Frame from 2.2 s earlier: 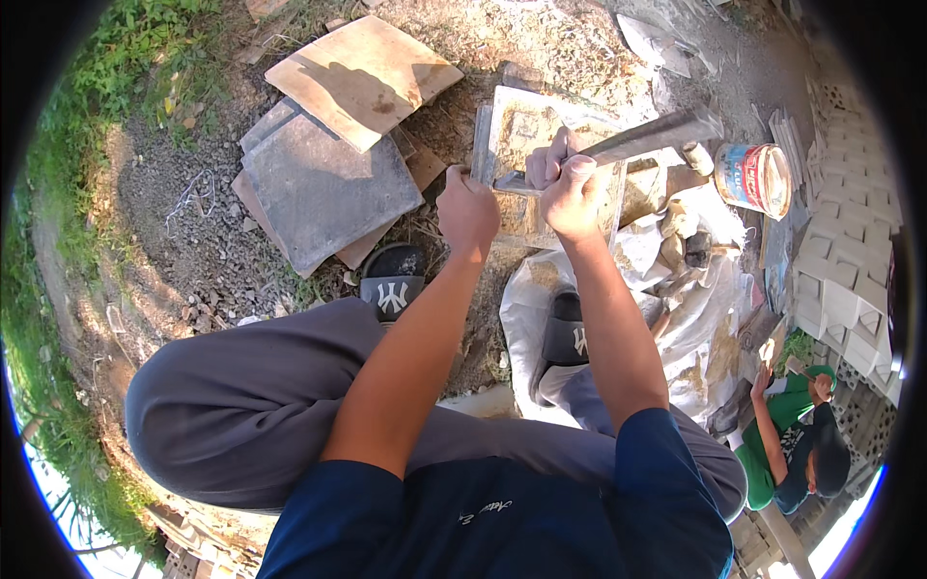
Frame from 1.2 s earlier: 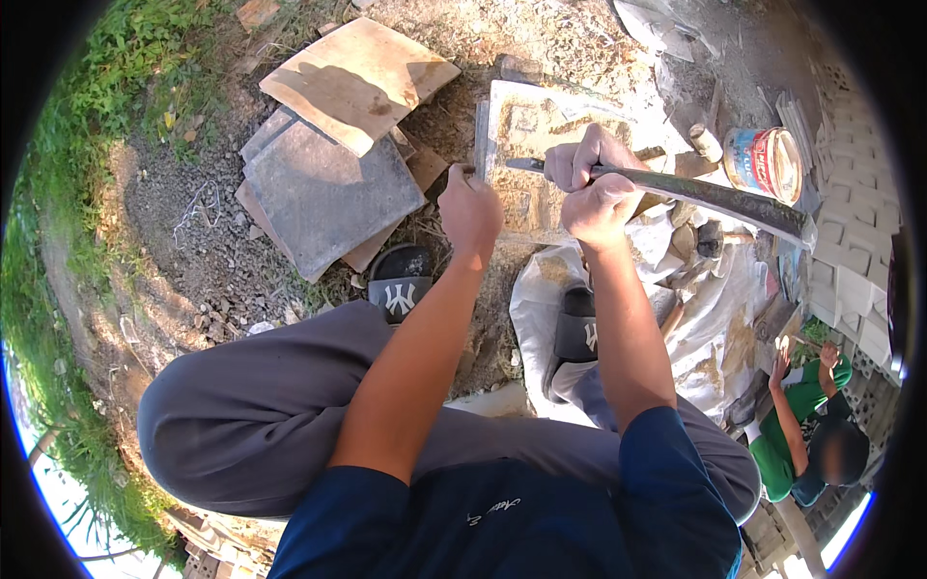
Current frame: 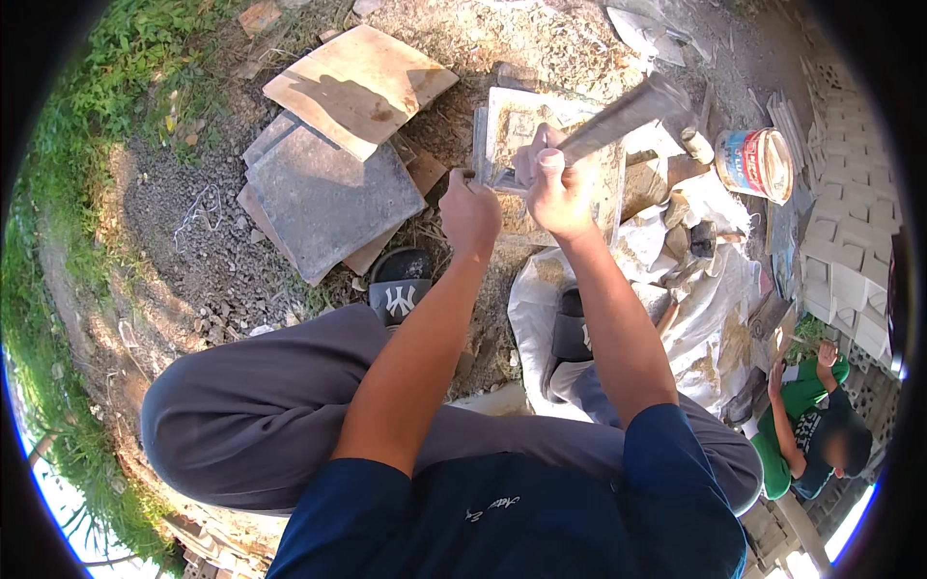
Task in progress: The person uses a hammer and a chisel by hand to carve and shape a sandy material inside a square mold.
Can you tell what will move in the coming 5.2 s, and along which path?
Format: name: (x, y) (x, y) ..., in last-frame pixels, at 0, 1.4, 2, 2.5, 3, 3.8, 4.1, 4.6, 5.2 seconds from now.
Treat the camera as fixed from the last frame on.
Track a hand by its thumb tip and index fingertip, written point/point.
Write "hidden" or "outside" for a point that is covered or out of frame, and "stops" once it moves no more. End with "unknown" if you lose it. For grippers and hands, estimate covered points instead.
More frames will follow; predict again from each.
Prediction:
long flat steel chisel: (577, 143) (598, 222) (539, 141) (412, 213) (451, 208) (439, 204) (449, 201) (444, 190) (508, 106)
left hand: (469, 181)/(466, 172) (434, 169)/(477, 158) (507, 197)/(513, 158) (467, 162)/(464, 201) (488, 173)/(493, 163) (483, 173)/(489, 175) (493, 162)/(496, 180) (498, 159)/(494, 174) (512, 102)/(532, 124)
right hand: (534, 146)/(532, 169) (630, 269)/(554, 211) (527, 192)/(511, 160) (572, 171)/(590, 156) (580, 173)/(585, 165) (584, 173)/(587, 168) (586, 173)/(588, 169) (584, 175)/(585, 172) (596, 177)/(584, 166)

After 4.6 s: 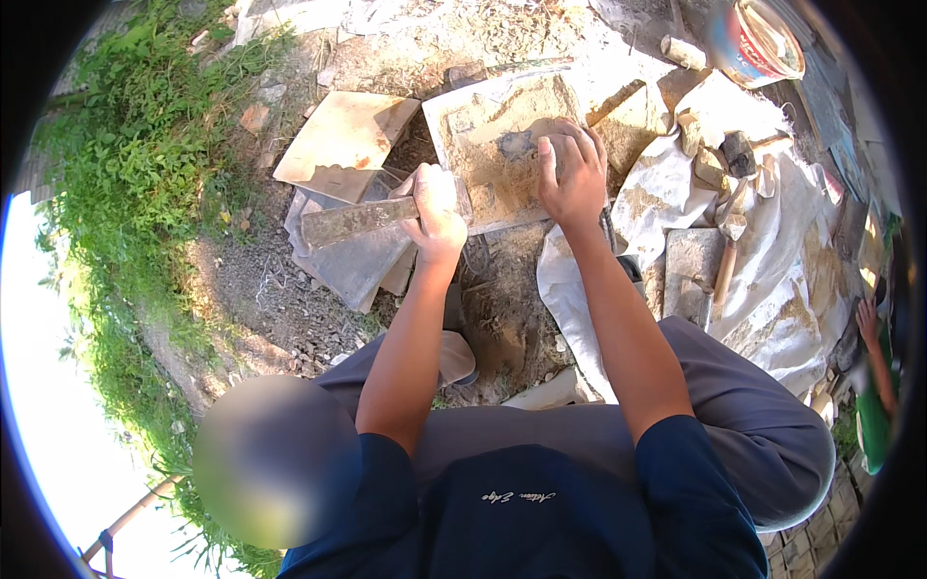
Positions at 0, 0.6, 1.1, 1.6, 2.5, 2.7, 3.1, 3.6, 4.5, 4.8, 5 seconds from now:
long flat steel chisel: (388, 213) (372, 137) (494, 142) (534, 184) (537, 171) (540, 180) (532, 182) (556, 175) (656, 138) (568, 129) (539, 128)
left hand: (422, 170)/(433, 183) (362, 137)/(410, 135) (467, 147)/(486, 138) (292, 153)/(352, 117) (275, 169)/(332, 127) (280, 166)/(338, 128) (272, 169)/(330, 129) (274, 171)/(332, 131) (462, 163)/(459, 147) (459, 161)/(462, 150) (460, 159)/(466, 151)
right hand: (552, 144)/(559, 140) (554, 141)/(545, 136) (502, 195)/(500, 184) (502, 211)/(495, 208) (501, 201)/(493, 199) (504, 208)/(495, 207) (505, 206)/(498, 202) (505, 209)/(494, 208) (682, 114)/(632, 97) (625, 120)/(578, 122) (669, 123)/(549, 111)

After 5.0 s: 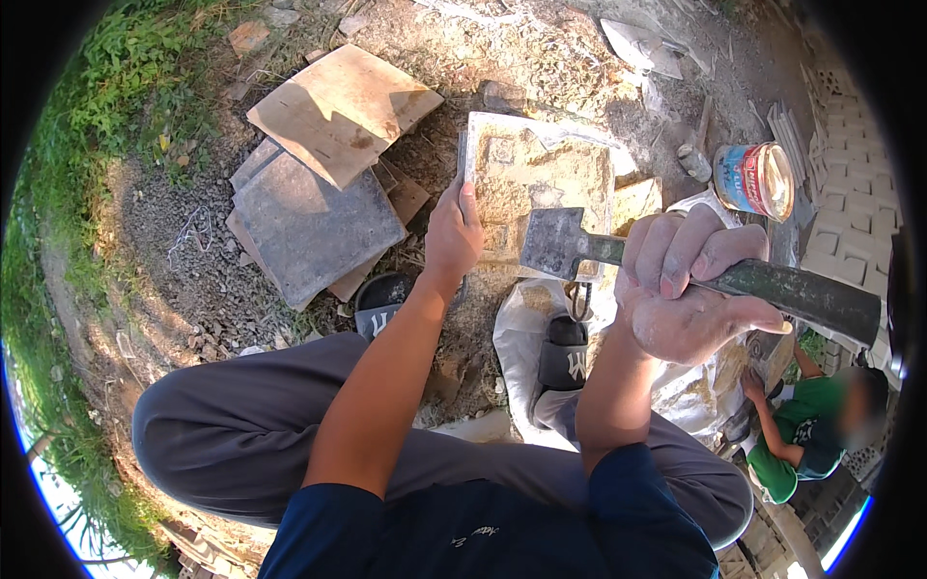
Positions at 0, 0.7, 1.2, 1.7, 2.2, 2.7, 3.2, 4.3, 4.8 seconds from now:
long flat steel chisel: (681, 265) (611, 184) (586, 144) (592, 115) (532, 92) (545, 106) (593, 120) (617, 174) (607, 158)
left hand: (467, 183)/(466, 173) (465, 186)/(463, 176) (469, 186)/(467, 182) (465, 191)/(464, 195) stops
right hand: (778, 334)/(699, 261) (672, 215)/(594, 189) (628, 143)/(571, 150) (616, 106)/(554, 129) (582, 87)/(532, 113) (580, 94)/(530, 124) (614, 125)/(544, 147) (639, 185)/(566, 170) (651, 183)/(581, 172)

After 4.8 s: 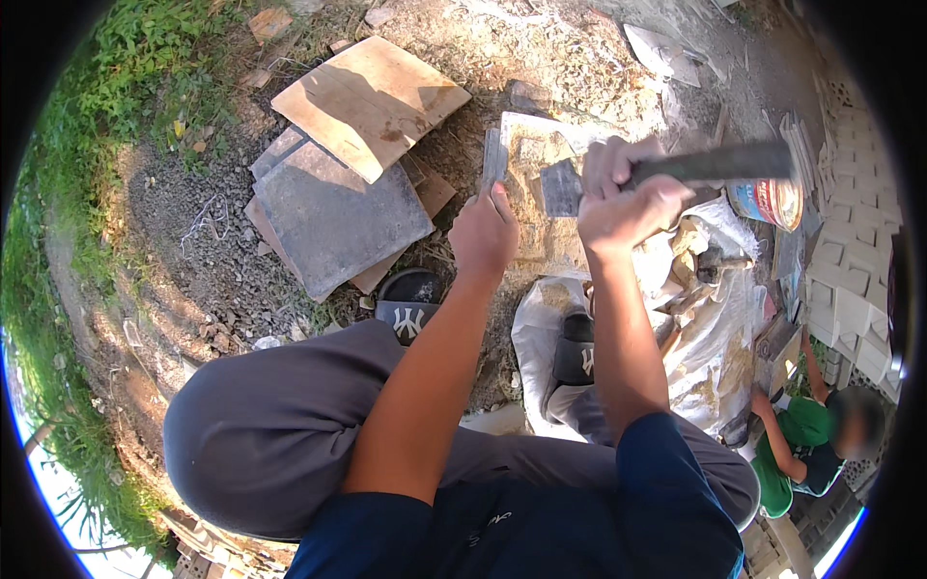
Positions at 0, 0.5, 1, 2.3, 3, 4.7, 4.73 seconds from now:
long flat steel chisel: (649, 174) (629, 149) (717, 139) (684, 152) (660, 137) (715, 129) (722, 134)
right hand: (689, 201)/(622, 183) (671, 163)/(615, 163) (817, 167)/(738, 121) (721, 156)/(651, 155) (698, 137)/(643, 141) (751, 134)/(697, 129) (757, 136)/(700, 129)

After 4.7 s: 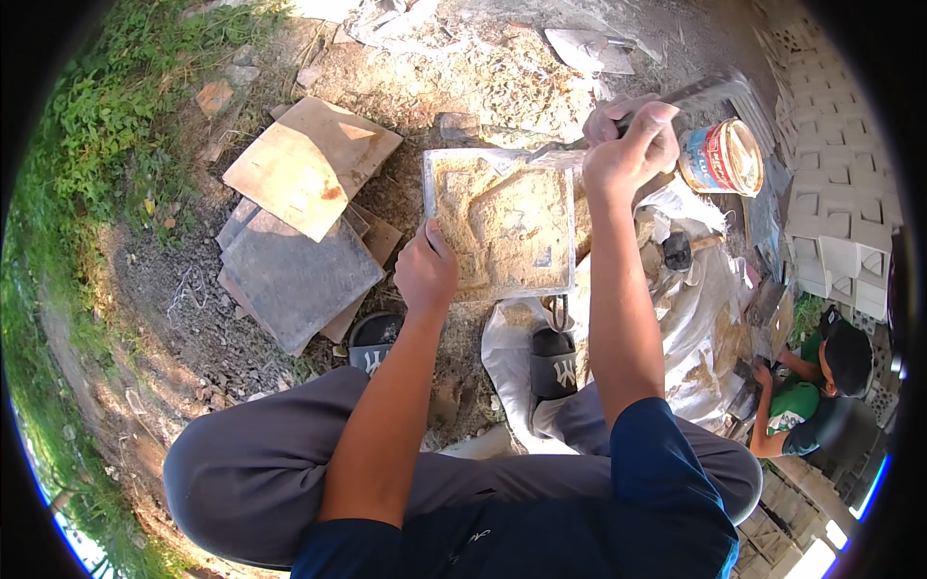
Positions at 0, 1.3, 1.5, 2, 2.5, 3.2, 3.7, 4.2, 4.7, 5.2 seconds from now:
long flat steel chisel: (634, 119) (683, 151) (671, 146) (675, 160) (682, 154) (679, 222) (650, 232) (678, 220) (647, 235) (655, 223)
right hand: (671, 109)/(614, 119) (797, 157)/(732, 137) (767, 130)/(706, 126) (763, 159)/(706, 149) (771, 147)/(711, 142) (800, 250)/(706, 207) (728, 257)/(651, 230) (784, 255)/(688, 213) (736, 259)/(656, 233) (745, 236)/(654, 217)

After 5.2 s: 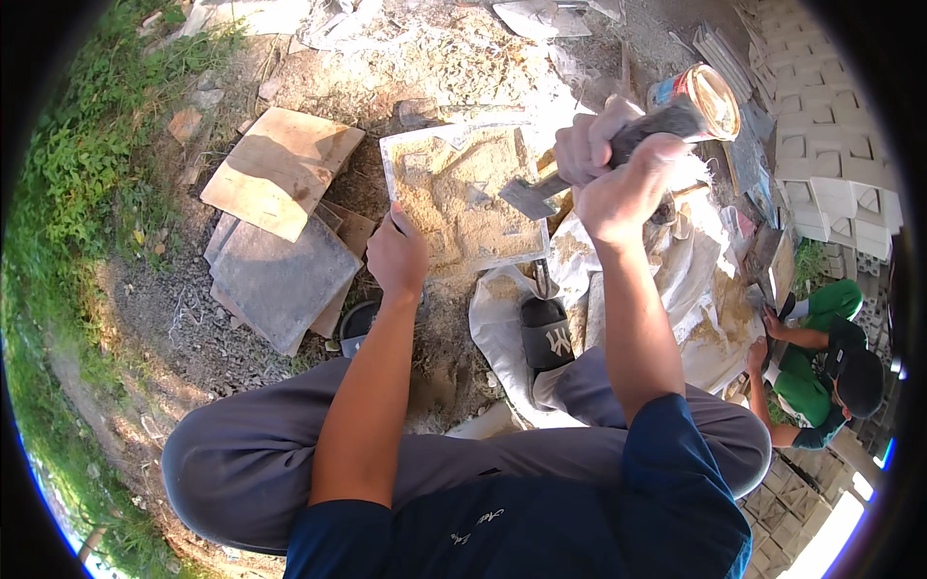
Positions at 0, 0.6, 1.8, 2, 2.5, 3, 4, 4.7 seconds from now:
long flat steel chisel: (594, 162) (571, 165) (602, 204) (648, 225) (610, 229) (559, 232) (574, 238) (538, 251)
right hand: (691, 155)/(598, 159) (611, 137)/(569, 167) (652, 197)/(601, 196) (718, 239)/(654, 223) (655, 232)/(606, 224) (605, 243)/(548, 226) (583, 214)/(556, 249) (567, 263)/(533, 259)

